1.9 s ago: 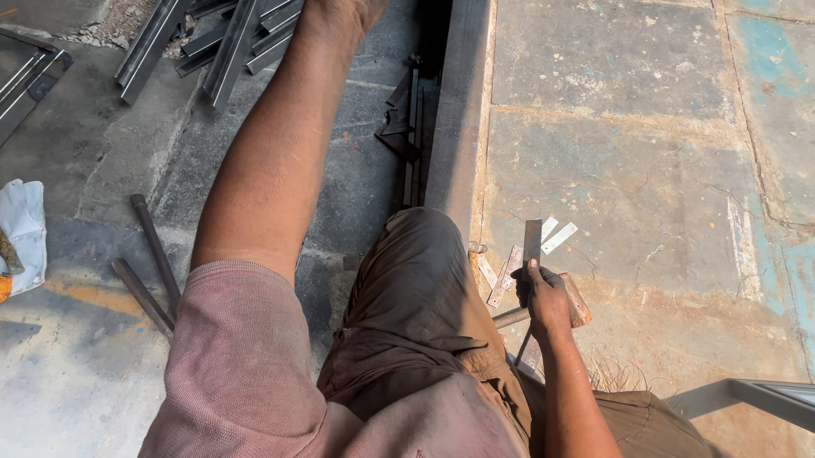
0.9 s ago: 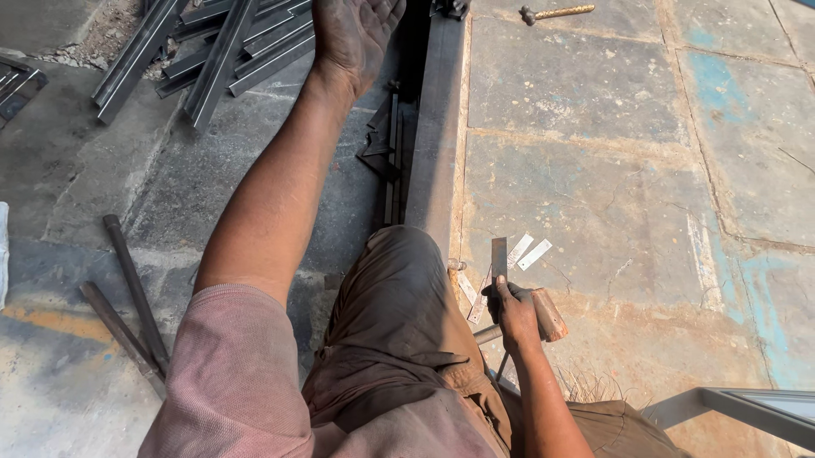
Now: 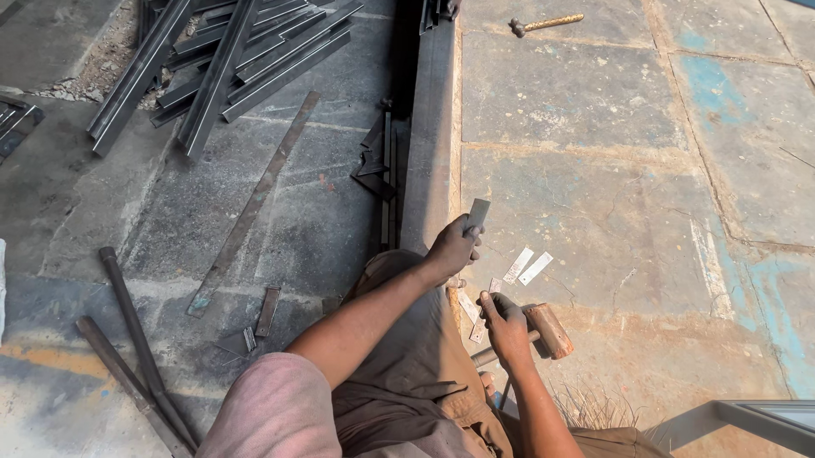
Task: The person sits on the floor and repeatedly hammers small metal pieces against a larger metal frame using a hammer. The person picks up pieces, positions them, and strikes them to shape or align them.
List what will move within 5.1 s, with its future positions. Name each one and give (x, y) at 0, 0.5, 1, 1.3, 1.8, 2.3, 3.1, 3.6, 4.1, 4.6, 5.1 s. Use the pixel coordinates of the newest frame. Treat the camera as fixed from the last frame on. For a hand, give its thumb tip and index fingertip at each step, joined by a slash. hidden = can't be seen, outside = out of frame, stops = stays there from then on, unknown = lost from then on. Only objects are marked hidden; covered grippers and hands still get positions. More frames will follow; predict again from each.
small flat metal strip: (475, 219) (476, 207) (459, 201) (446, 213) (437, 190) (437, 190) (437, 190) (423, 194) (431, 190) (484, 161) (486, 120)
ball-peen hammer with wooden handle: (455, 298) (472, 301) (469, 289) (470, 304) (470, 303) (479, 276) (468, 321) (448, 299) (448, 300) (467, 323) (472, 332)
left hand: (475, 231)/(478, 234) (448, 219)/(450, 212) (418, 212)/(412, 198) (422, 204)/(408, 192) (396, 241)/(373, 232) (397, 247)/(374, 241) (386, 245)/(362, 245) (419, 214)/(390, 215) (422, 230)/(382, 207) (427, 188)/(417, 195) (426, 137)/(433, 137)
right hand: (484, 296)/(480, 308) (453, 358)/(455, 351) (460, 343)/(466, 342) (469, 343)/(475, 335) (474, 342)/(478, 325) (473, 340)/(476, 337) (466, 337)/(459, 330) (445, 305)/(444, 312) (439, 302)/(438, 311) (452, 312)/(457, 325) (458, 325)/(465, 339)

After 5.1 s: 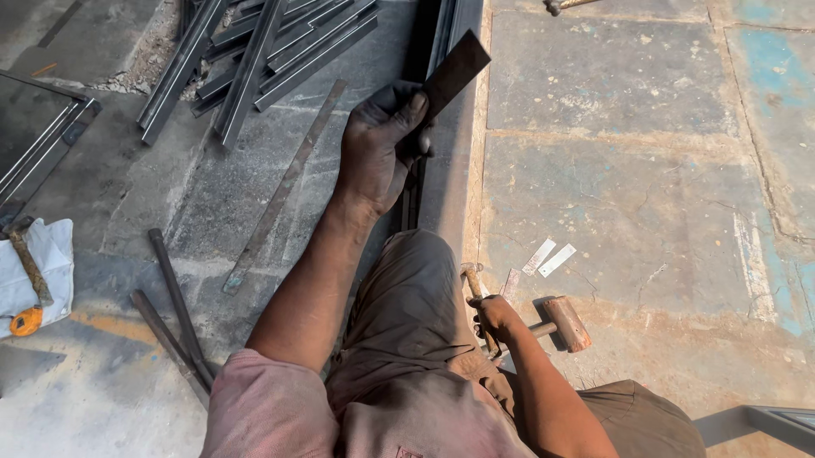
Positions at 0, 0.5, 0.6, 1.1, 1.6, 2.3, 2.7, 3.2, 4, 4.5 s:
small flat metal strip: (450, 78) (424, 338) (410, 360) (397, 318) (434, 308) (445, 308) (431, 333) (347, 280) (450, 271) (337, 281)
ball-peen hammer with wooden handle: (481, 305) (488, 279) (487, 279) (458, 274) (471, 280) stops
long dark steel channel: (446, 32) (446, 32) (446, 32) (446, 32) (446, 32) (446, 32) (446, 32) (446, 32) (464, 74) (449, 37)
left hand: (416, 103)/(425, 104) (389, 290)/(382, 305) (387, 312)/(376, 321) (392, 310)/(384, 311) (394, 323)/(383, 310) (378, 316)/(366, 299) (382, 312)/(368, 306) (307, 276)/(306, 279) (359, 224)/(361, 232) (379, 235)/(378, 239)
right hand: (469, 298)/(476, 313) (485, 281)/(481, 284) (491, 270)/(486, 276) (448, 269)/(444, 281) (646, 301)/(627, 159) (516, 177)/(533, 167) (515, 197)/(532, 183) (469, 180)/(480, 175) (438, 191)/(453, 194) (451, 198)/(459, 194)

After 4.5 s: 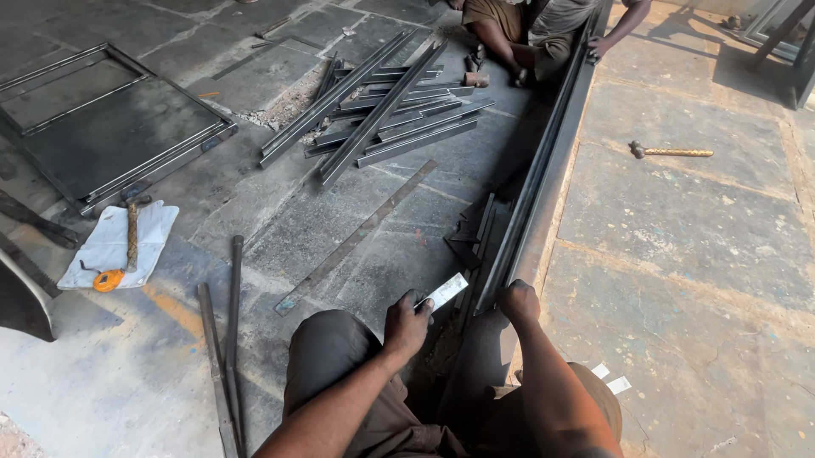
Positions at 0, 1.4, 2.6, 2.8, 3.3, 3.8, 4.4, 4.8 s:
small flat metal strip: (443, 294) (454, 287) (457, 284) (454, 288) stops
right hand: (501, 293)/(510, 292) (512, 280)/(520, 283) (510, 278)/(520, 280) (509, 271)/(522, 280) (519, 279)/(524, 281) stops

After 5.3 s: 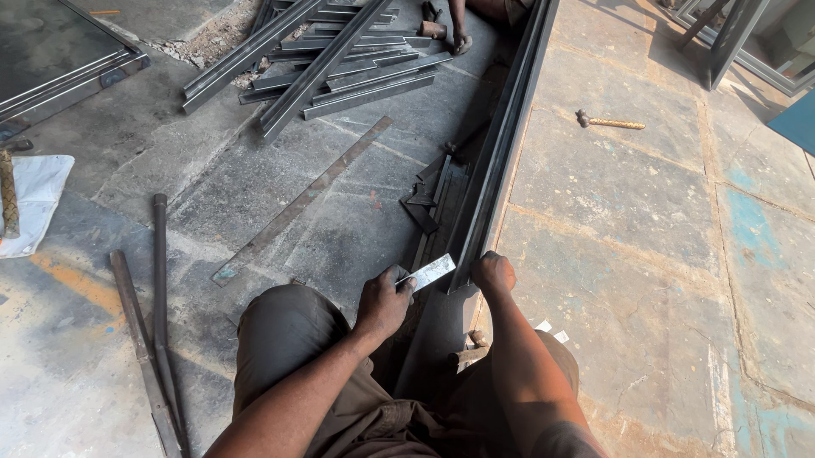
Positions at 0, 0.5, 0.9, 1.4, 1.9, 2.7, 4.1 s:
small flat metal strip: (430, 274) (430, 276) (430, 276) (444, 262) (435, 286) (397, 257) (435, 255)
long dark steel channel: (503, 137) (503, 140) (503, 146) (482, 213) (503, 140) (548, 130) (548, 130)
left hand: (412, 280)/(410, 290) (412, 281)/(409, 292) (413, 281)/(409, 292) (421, 274)/(427, 277) (417, 295)/(417, 302) (385, 275)/(388, 280) (420, 269)/(408, 272)
right hand: (479, 267)/(485, 268) (478, 270)/(482, 271) (463, 261)/(482, 270) (459, 269)/(480, 286) (463, 271)/(474, 272) (621, 255)/(575, 198) (460, 249)/(460, 243)

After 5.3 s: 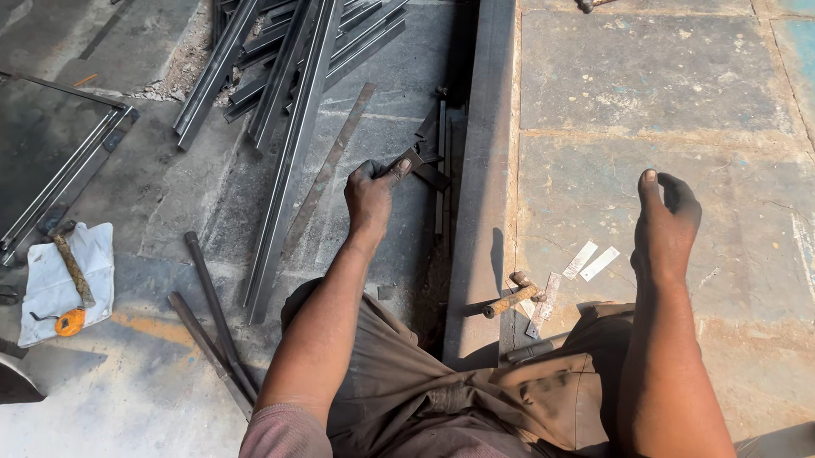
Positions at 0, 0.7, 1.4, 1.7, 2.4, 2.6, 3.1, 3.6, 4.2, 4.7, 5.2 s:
small flat metal strip: (401, 165) (387, 190) (469, 180) (501, 190) (518, 197) (503, 195) (493, 199) (486, 200) (473, 206) (439, 213) (481, 200)
left hand: (407, 165)/(390, 189) (390, 192)/(386, 208) (469, 202)/(450, 183) (500, 207)/(485, 191) (515, 211)/(505, 193) (486, 213)/(490, 201) (479, 216)/(476, 202) (474, 208)/(475, 204) (457, 217)/(461, 200) (422, 223)/(419, 210) (482, 212)/(471, 206)
right hand: (645, 172)/(651, 171) (674, 156)/(609, 116) (484, 176)/(480, 187) (516, 164)/(501, 187) (535, 167)/(521, 191) (511, 170)/(505, 192) (501, 174)/(494, 197) (494, 181)/(491, 201) (480, 191)/(484, 207) (443, 196)/(444, 212) (495, 179)/(487, 197)

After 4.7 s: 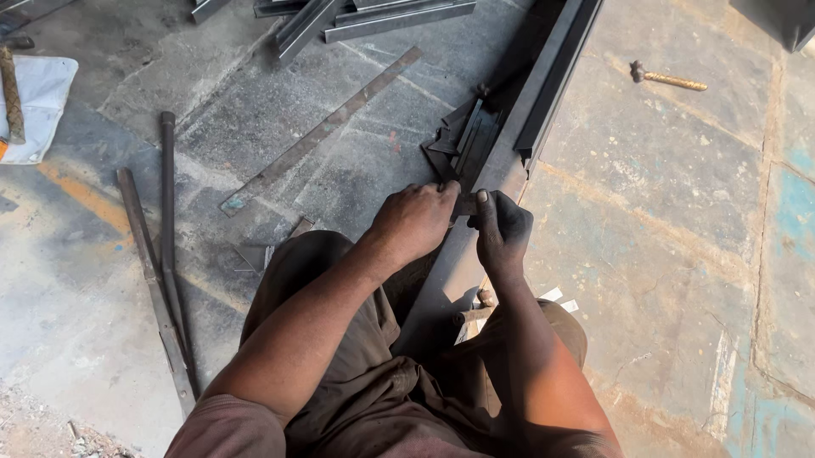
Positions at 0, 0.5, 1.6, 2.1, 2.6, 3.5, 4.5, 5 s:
small flat metal strip: (466, 205) (508, 210) (484, 231) (487, 243) (488, 244) (492, 241) (499, 243) hidden
ball-peen hammer with wooden handle: (478, 312) (478, 312) (478, 312) (486, 308) (510, 321) (610, 275) (644, 285) (812, 323)
left hand: (445, 208)/(446, 192) (503, 222)/(493, 210) (482, 227)/(465, 217) (486, 242)/(473, 214) (489, 241)/(457, 201) (490, 236)/(467, 220) (496, 242)/(473, 226) (472, 383)/(464, 373)
right hand: (481, 190)/(471, 207) (534, 196)/(516, 210) (575, 251)/(671, 245) (493, 310)/(489, 326) (491, 315)/(486, 318) (549, 303)/(564, 303) (584, 304)/(598, 302) (668, 299)/(676, 306)

